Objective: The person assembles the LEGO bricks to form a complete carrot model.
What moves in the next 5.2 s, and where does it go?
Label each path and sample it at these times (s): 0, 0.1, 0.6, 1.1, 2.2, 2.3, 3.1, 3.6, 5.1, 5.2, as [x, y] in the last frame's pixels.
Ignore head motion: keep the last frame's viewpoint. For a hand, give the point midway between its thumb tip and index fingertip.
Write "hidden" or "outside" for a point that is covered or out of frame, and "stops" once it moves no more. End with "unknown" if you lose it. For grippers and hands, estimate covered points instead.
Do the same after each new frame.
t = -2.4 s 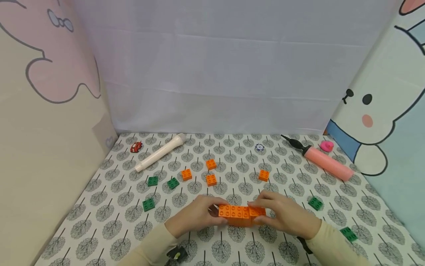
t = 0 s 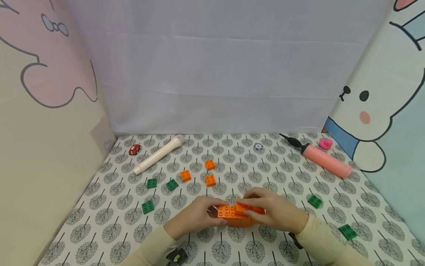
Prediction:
orange square LEGO brick: [210, 180] [210, 180] [210, 180] [210, 180] [210, 180] [210, 180] [211, 180] [217, 189] [230, 209] [230, 209]
left hand: [229, 216] [229, 215] [228, 216] [228, 215] [227, 210] [222, 197] [211, 181] [218, 188] [231, 209] [231, 210]
right hand: [240, 208] [240, 209] [241, 211] [240, 211] [252, 213] stops

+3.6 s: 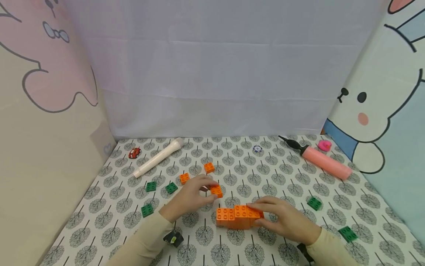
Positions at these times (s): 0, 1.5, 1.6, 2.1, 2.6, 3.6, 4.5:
orange square LEGO brick: [216, 191] [229, 212] [229, 211] [228, 212] [229, 212] [229, 211] [228, 208]
orange square LEGO brick: [185, 178] [185, 178] [185, 178] [185, 178] [185, 178] [185, 178] [241, 200]
left hand: [217, 191] [230, 212] [230, 213] [230, 212] [231, 212] [182, 181] [240, 202]

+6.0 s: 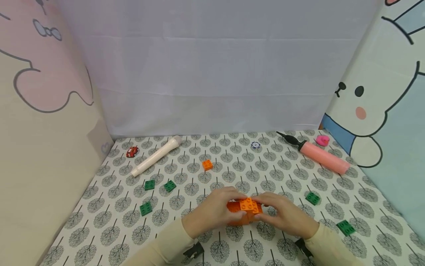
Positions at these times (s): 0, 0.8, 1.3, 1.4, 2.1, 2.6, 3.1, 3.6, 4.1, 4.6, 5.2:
orange square LEGO brick: [207, 165] [207, 165] [207, 165] [207, 165] [208, 166] [217, 177] [232, 203] stops
left hand: [246, 207] [228, 179] [210, 162] [209, 162] [208, 166] [217, 177] [231, 203] [232, 204] [234, 206] [233, 207] [210, 207]

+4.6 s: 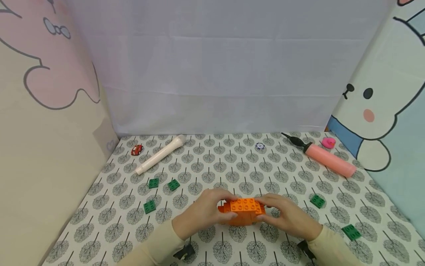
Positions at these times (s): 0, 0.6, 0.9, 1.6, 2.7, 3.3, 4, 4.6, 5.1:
green square LEGO plate: [149, 207] [149, 207] [150, 207] [150, 206] [214, 201] [231, 202] stops
left hand: [237, 208] [213, 207] [171, 206] [151, 209] [214, 202] [231, 204] [232, 205] [193, 184] [176, 184]

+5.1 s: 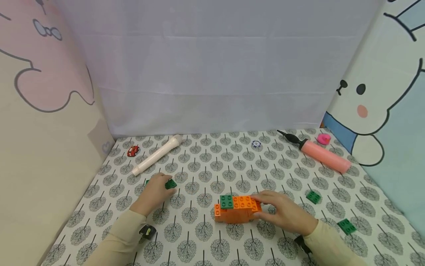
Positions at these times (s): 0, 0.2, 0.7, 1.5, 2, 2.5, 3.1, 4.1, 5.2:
green square LEGO plate: [171, 184] [171, 185] [178, 182] [236, 196] [239, 200] stops
green square LEGO plate: [346, 226] [346, 226] [346, 226] [346, 226] [346, 226] [346, 226] [346, 226] hidden [338, 215]
left hand: [173, 184] [172, 185] [180, 182] [240, 196] [242, 199] [242, 200] [241, 201] [235, 205] [235, 205]
right hand: [250, 205] [250, 206] [250, 206] [249, 206] [249, 206] [249, 205] [249, 205] [292, 202] [328, 213]

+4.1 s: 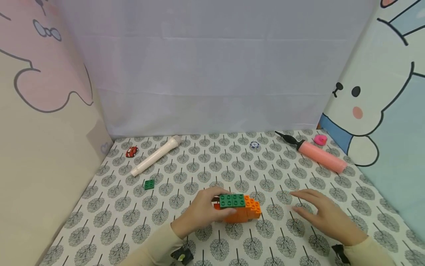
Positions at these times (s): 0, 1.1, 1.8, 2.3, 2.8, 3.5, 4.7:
green square LEGO plate: hidden [335, 214] [265, 196] [251, 198] stops
green square LEGO plate: [311, 196] [311, 196] [311, 196] [311, 196] [311, 196] hidden [295, 187]
right hand: [290, 202] [325, 212] [260, 197] [247, 201] [245, 201] [280, 186] [292, 189]

